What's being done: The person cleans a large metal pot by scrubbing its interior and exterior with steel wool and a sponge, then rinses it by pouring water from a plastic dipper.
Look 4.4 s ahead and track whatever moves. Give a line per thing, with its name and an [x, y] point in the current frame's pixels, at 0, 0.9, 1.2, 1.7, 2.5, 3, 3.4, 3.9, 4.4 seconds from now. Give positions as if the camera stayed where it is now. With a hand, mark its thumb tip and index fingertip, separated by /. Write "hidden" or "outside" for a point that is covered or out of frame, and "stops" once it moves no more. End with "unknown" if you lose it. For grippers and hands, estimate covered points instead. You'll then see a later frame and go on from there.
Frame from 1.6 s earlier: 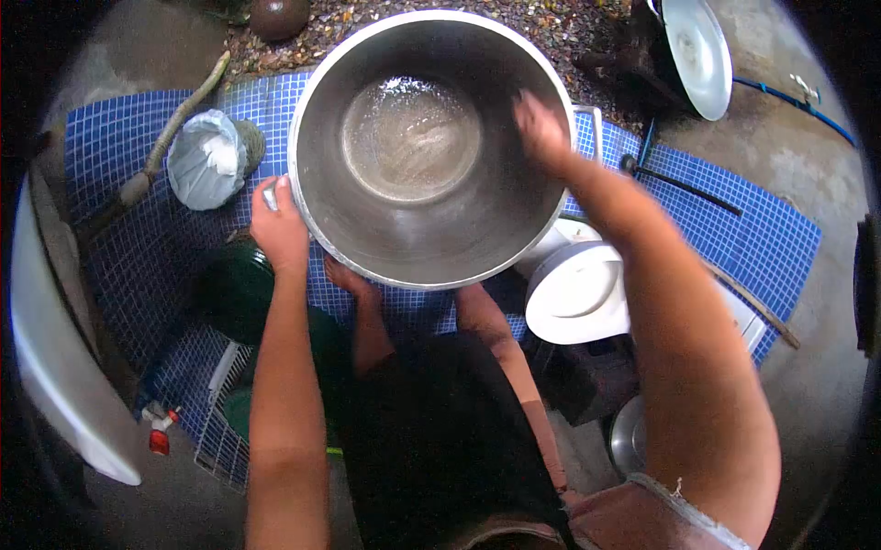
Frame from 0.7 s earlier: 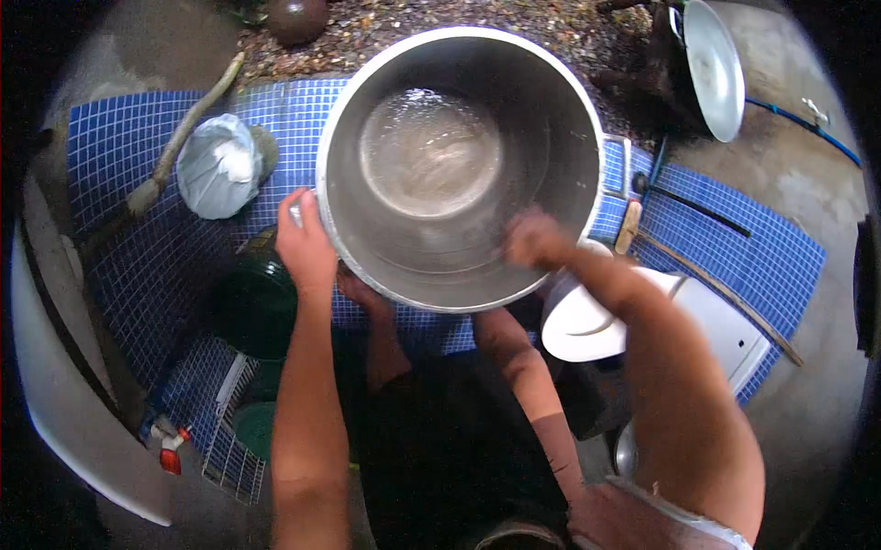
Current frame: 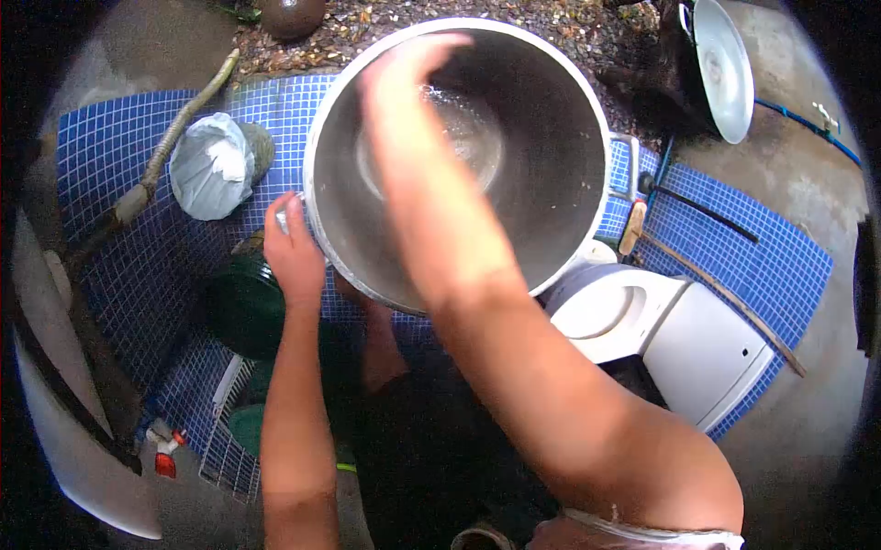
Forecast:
large metal pot: [457, 165] [436, 164] [440, 159] [439, 160] [436, 160] [456, 166] [460, 170] [483, 173] [478, 173]
steel wool scrubber: hidden [457, 121] [397, 205] [420, 172] hidden hidden [526, 216] [478, 231] [701, 309]
left hand: [291, 197]/[290, 192] [292, 199]/[294, 193] [292, 199]/[292, 194] [292, 200]/[289, 199] [292, 198]/[289, 193] [291, 199]/[293, 192] [295, 196]/[291, 192] [370, 191]/[300, 177] [647, 146]/[645, 161]
right hand: [411, 52]/[381, 49] [453, 104]/[465, 97] [402, 201]/[399, 195] [425, 180]/[425, 174] [408, 101]/[410, 105] [378, 217]/[382, 213] [519, 227]/[521, 215] [477, 228]/[472, 219] [711, 313]/[706, 292]

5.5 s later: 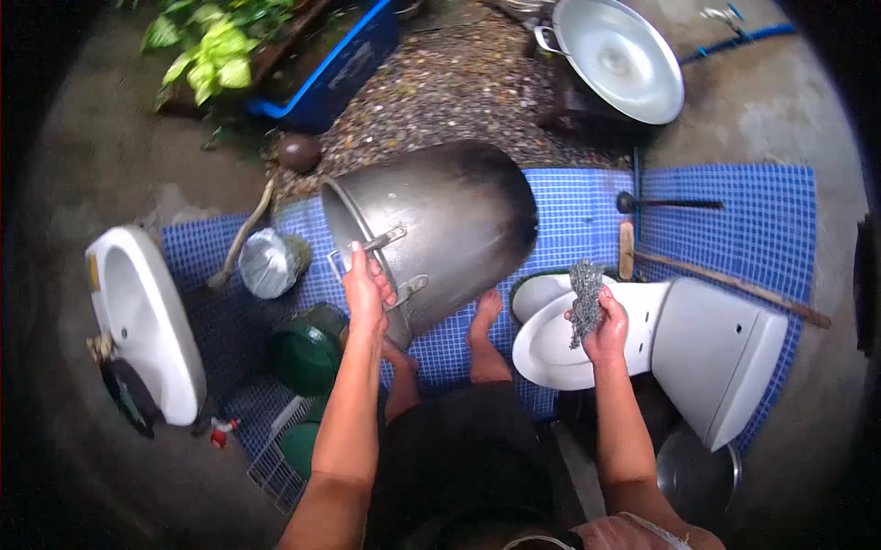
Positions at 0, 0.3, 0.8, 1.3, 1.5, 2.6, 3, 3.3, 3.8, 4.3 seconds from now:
large metal pot: [432, 234] [411, 244] [385, 254] [369, 270] [376, 269] [381, 265] [393, 250] stops
steel wool scrubber: [585, 300] [484, 264] [234, 315] [92, 434] [92, 417] [90, 395] [316, 266] [325, 261] [346, 249] [366, 238]
left hand: [352, 241]/[372, 268] [309, 282]/[332, 305] [314, 298]/[324, 303] [297, 299]/[311, 304] [306, 293]/[318, 299] [310, 289]/[322, 299] [297, 286]/[321, 296] [308, 294]/[324, 301] [300, 283]/[317, 294] [297, 278]/[313, 287]
right hand: [602, 291]/[591, 280] [497, 254]/[486, 239] [231, 314]/[230, 293] [81, 442]/[80, 426] [84, 419]/[85, 407] [79, 395]/[73, 387] [321, 268]/[313, 250] [302, 235]/[309, 223] [326, 217]/[328, 206] [371, 248]/[366, 228]

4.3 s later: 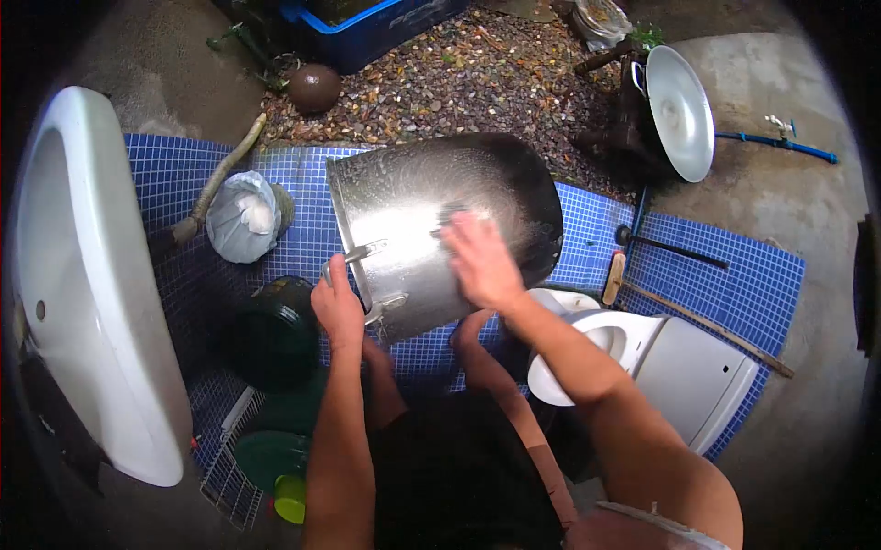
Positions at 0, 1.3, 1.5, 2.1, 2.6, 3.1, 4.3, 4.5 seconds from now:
large metal pot: [443, 231] [426, 197] [436, 216] [445, 218] [450, 217] [447, 206] [457, 227] [474, 242]
steel wool scrubber: [452, 220] hidden hidden [394, 223] [385, 207] [375, 191] [410, 241] [415, 249]
left hand: [334, 252]/[343, 267] [352, 253]/[357, 251] [352, 254]/[364, 261] [342, 221]/[362, 236] [342, 201]/[358, 217] [325, 155]/[342, 179] [404, 322]/[395, 306] [417, 328]/[404, 307]
right hand: [457, 235]/[455, 208] [399, 102]/[402, 98] [393, 169]/[391, 153] [400, 238]/[382, 213] [425, 168]/[431, 144] [390, 237]/[385, 204] [397, 166]/[399, 153] [429, 275]/[416, 250]

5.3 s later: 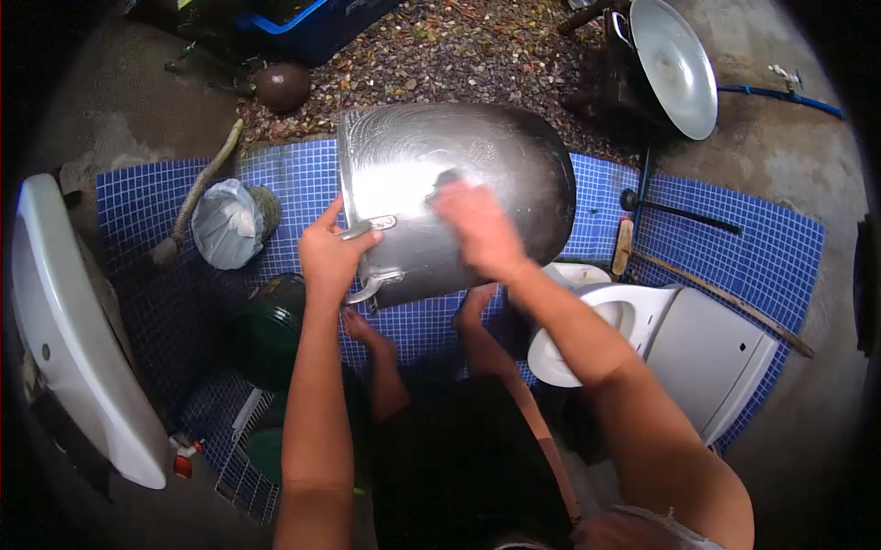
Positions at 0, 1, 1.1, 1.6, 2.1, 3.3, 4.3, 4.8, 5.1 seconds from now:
large metal pot: [452, 201] [452, 189] [450, 198] [447, 204] [450, 184] [452, 207] [436, 206] [438, 216] [421, 224]
steel wool scrubber: [447, 186] [417, 117] [413, 175] [450, 143] hidden hidden [431, 255] [456, 138] [393, 125]
left hand: [379, 231]/[342, 193] [365, 228]/[369, 243] [361, 229]/[364, 246] [336, 181]/[350, 210] [333, 224]/[352, 240] [350, 228]/[356, 245] [323, 169]/[336, 188] [338, 225]/[350, 233] [344, 251]/[344, 245]
right hand: [464, 202]/[447, 182] [425, 147]/[418, 133] [427, 199]/[410, 184] [448, 174]/[436, 153] [372, 171]/[362, 144] [381, 202]/[383, 164] [430, 277]/[417, 246] [440, 162]/[448, 133] [340, 156]/[342, 121]

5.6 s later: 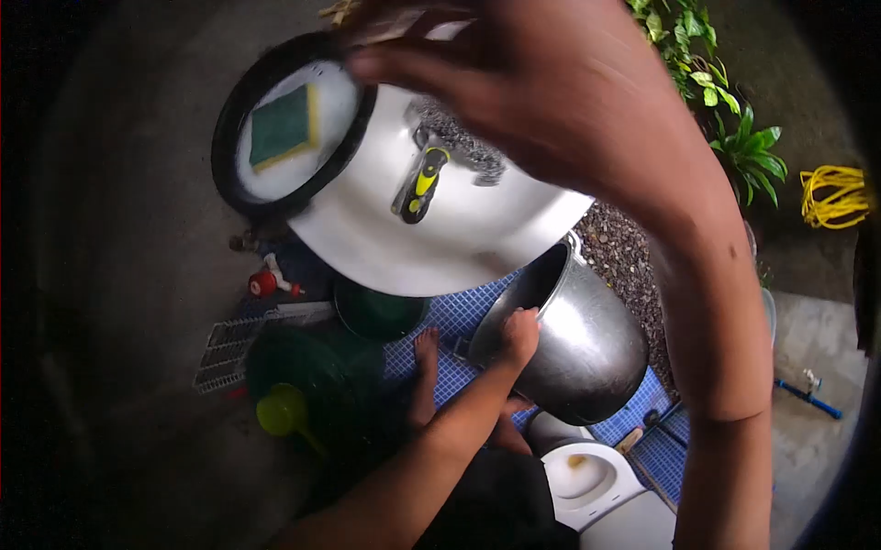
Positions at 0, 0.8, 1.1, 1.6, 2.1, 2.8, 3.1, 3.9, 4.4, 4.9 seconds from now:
large metal pot: [564, 333] [574, 336] [594, 341] [599, 339] [609, 325] [610, 327] [621, 337] [642, 357] [622, 328] [585, 320]
yellow and green sponge: [284, 126] [473, 69] [573, 309] [590, 330] [605, 298] [610, 319] [604, 333] [659, 358] [648, 241] [555, 233]
left hand: [538, 322]/[534, 311] [543, 318]/[542, 309] [554, 298]/[549, 297] [562, 286]/[555, 290] [559, 293]/[557, 281] [560, 347]/[556, 340] [584, 346]/[580, 345] [625, 309]/[610, 316] [618, 252]/[594, 248] [519, 277]/[509, 285]
right hand: [418, 41]/[410, 18] [543, 88]/[556, 66] [588, 309]/[591, 288] [588, 332]/[595, 317] [602, 300]/[613, 284] [594, 326]/[602, 309] [601, 337]/[611, 322] [658, 369]/[665, 358] [651, 250]/[648, 239] [565, 239]/[559, 231]

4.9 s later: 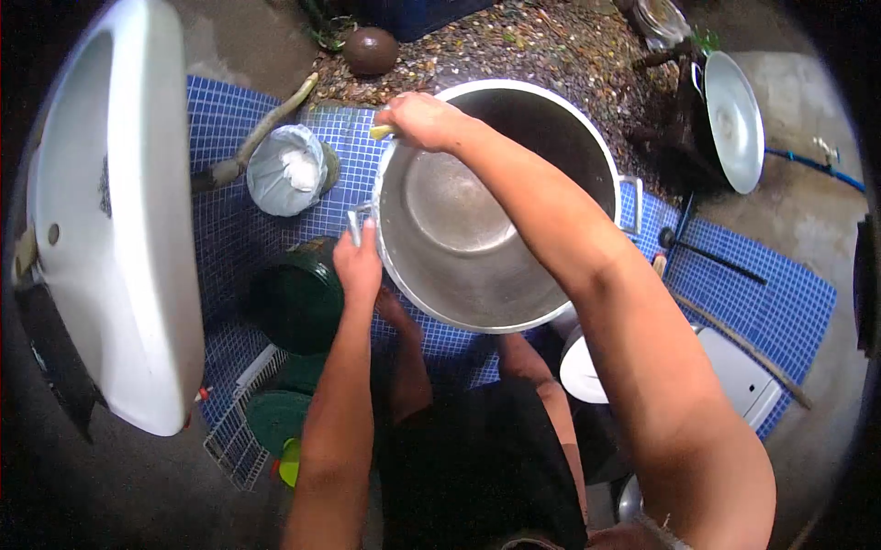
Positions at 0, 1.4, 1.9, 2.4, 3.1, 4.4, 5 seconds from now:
large metal pot: [496, 206] [495, 211] [496, 216] [507, 217] [526, 233] [525, 228] [513, 226]
yellow and green sponge: [383, 131] [389, 258] [423, 292] [607, 231] [670, 251] hidden hidden
left hand: [370, 216]/[372, 229] [340, 206]/[371, 199] [373, 224]/[374, 225] [374, 221]/[371, 229] [409, 189]/[399, 198] [435, 183]/[425, 194] [437, 185]/[427, 193]
right hand: [395, 129]/[383, 125] [377, 263]/[378, 240] [410, 291]/[405, 282] [607, 244]/[610, 244] [662, 241]/[667, 240] [433, 207]/[438, 195] [448, 176]/[453, 182]

